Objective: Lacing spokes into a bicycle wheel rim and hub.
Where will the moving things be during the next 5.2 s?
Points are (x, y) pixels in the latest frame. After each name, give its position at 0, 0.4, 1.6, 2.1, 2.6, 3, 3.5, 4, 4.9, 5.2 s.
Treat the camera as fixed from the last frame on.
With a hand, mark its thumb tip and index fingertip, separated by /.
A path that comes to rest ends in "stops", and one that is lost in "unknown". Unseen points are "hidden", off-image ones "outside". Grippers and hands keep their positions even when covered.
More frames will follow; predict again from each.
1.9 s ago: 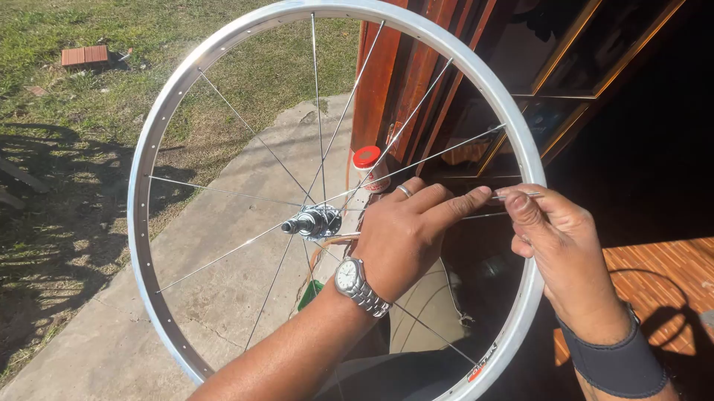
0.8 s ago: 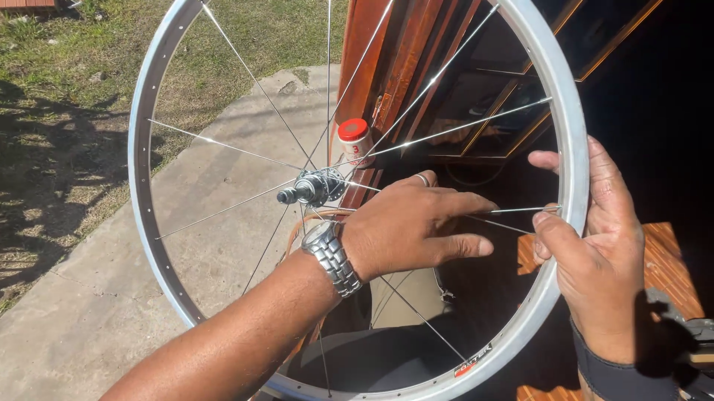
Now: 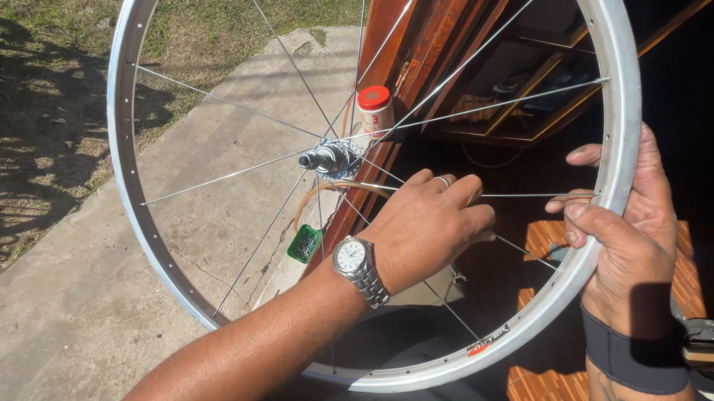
silver bicycle wheel with hub and spokes: (363, 158) (374, 149) (155, 288) (121, 295) (136, 292) (185, 327) (189, 356) (205, 352) stops
left hand: (485, 234)/(474, 225) (472, 239)/(479, 237) (275, 310)/(297, 292) (276, 311)/(284, 302) (280, 305)/(290, 294) (269, 306)/(271, 284) (250, 328)/(264, 305) (261, 339)/(278, 322) stops
right hand: (578, 213)/(638, 114) (586, 216)/(640, 120) (345, 224)/(321, 162) (332, 230)/(303, 177) (331, 229)/(306, 177) (270, 233)/(261, 175) (296, 205)/(282, 212) (308, 261)/(312, 259) (299, 257)/(307, 264) (305, 264)/(311, 266)

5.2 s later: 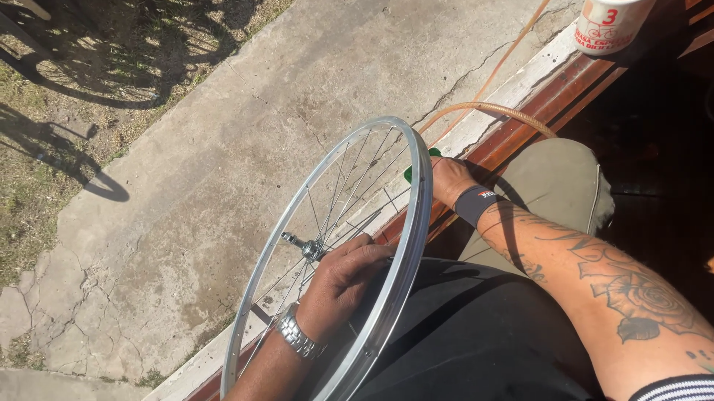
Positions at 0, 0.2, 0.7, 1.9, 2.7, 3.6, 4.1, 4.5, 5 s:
silver bicycle wheel with hub and spokes: (326, 262) (322, 269) (320, 288) (313, 289) (311, 288) (309, 287) stops
small metal spoke nipple: hidden hidden (457, 243) (448, 251) (443, 254) (429, 253) stops
left hand: (377, 268)/(399, 256) (378, 269)/(399, 258) (392, 277)/(418, 261) (403, 273)/(423, 262) (403, 272)/(422, 263) (402, 271)/(420, 259) (404, 270)/(420, 262) stops
right hand: (423, 175)/(428, 178) (432, 175)/(433, 171) (479, 249)/(471, 231) (454, 262)/(452, 251) (450, 265)/(447, 254) (435, 272)/(431, 249) (432, 269)/(439, 244) (437, 265)/(438, 261) (434, 262)/(436, 260)

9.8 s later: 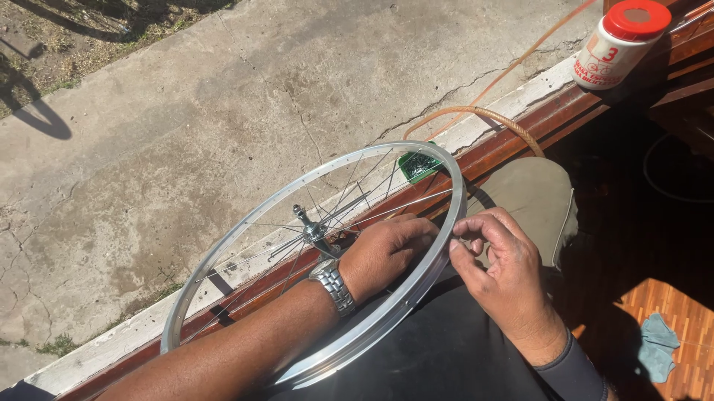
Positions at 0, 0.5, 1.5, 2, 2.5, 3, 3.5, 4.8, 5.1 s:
silver bicycle wheel with hub and spokes: (316, 261) (314, 261) (317, 114) (333, 115) (67, 239) (105, 262) (83, 271) (155, 175) (252, 170)
thin steel spoke: (320, 224) (320, 224) (320, 224) (320, 224) (320, 224) hidden hidden (361, 133) (510, 136)
left hand: (428, 237)/(438, 242) (427, 237)/(439, 240) (242, 162)/(186, 75) (184, 118)/(220, 75) outside (65, 294)/(58, 265) (43, 291)/(44, 262) (23, 266)/(61, 204) (106, 234)/(165, 137)
right hand: (454, 238)/(455, 236) (487, 209)/(473, 197) (554, 243)/(648, 87) (579, 198)/(584, 127) (347, 239)/(327, 222) (315, 259)/(316, 258) (324, 247)/(328, 247) (386, 163)/(377, 143) (515, 138)/(515, 126)

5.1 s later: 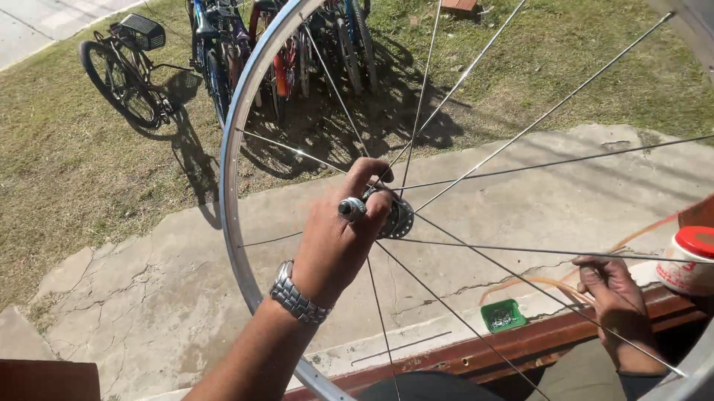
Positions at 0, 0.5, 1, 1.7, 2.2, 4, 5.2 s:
silver bicycle wheel with hub and spokes: (430, 195) (497, 229) (477, 236) (475, 241) (475, 232) (466, 228) (440, 218)
thin steel spoke: (580, 271) (581, 262) (516, 291) (467, 275) (477, 240) (417, 200) (573, 351)
left hand: (383, 196)/(390, 180) (455, 279)/(462, 191) (438, 283)/(460, 196) (447, 292)/(473, 191) (444, 273)/(457, 247) (440, 227)/(441, 216) (403, 223)/(409, 201)
right hand: (584, 272)/(584, 262) (560, 280)/(548, 269) (519, 288)/(495, 250) (482, 282)/(477, 244) (482, 258)/(495, 235) outside (546, 374)/(542, 355)

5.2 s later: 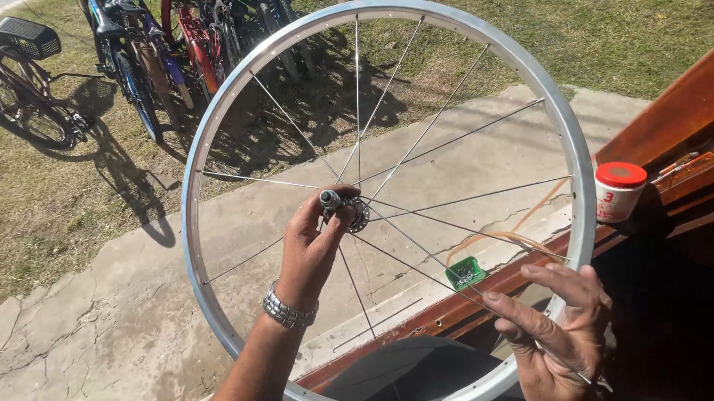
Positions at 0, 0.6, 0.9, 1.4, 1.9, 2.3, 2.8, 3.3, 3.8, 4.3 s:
silver bicycle wheel with hub and spokes: (382, 206) (353, 202) (363, 203) (373, 187) (382, 179) (419, 197) (420, 199) (418, 191) (400, 188) (393, 191)
thin steel spoke: (480, 293) (425, 268) (422, 260) (430, 268) (420, 274) (449, 277) (450, 290) (522, 235) (497, 208) (481, 203)
left hand: (348, 217)/(351, 195) (328, 207)/(327, 189) (328, 201)/(327, 184) (351, 200)/(354, 166) (353, 217)/(337, 174) (399, 225)/(412, 218) (433, 254)/(447, 250) (516, 234)/(556, 230) (525, 216)/(576, 191) (514, 199)/(563, 173)
right hand: (493, 326)/(486, 310) (482, 319)/(492, 316) (531, 291)/(533, 243) (560, 171)/(546, 151) (562, 210)/(559, 170) (596, 221)/(592, 177) (596, 226)/(592, 184) (583, 217)/(580, 184) (582, 234)/(586, 187) (579, 235)/(582, 196)

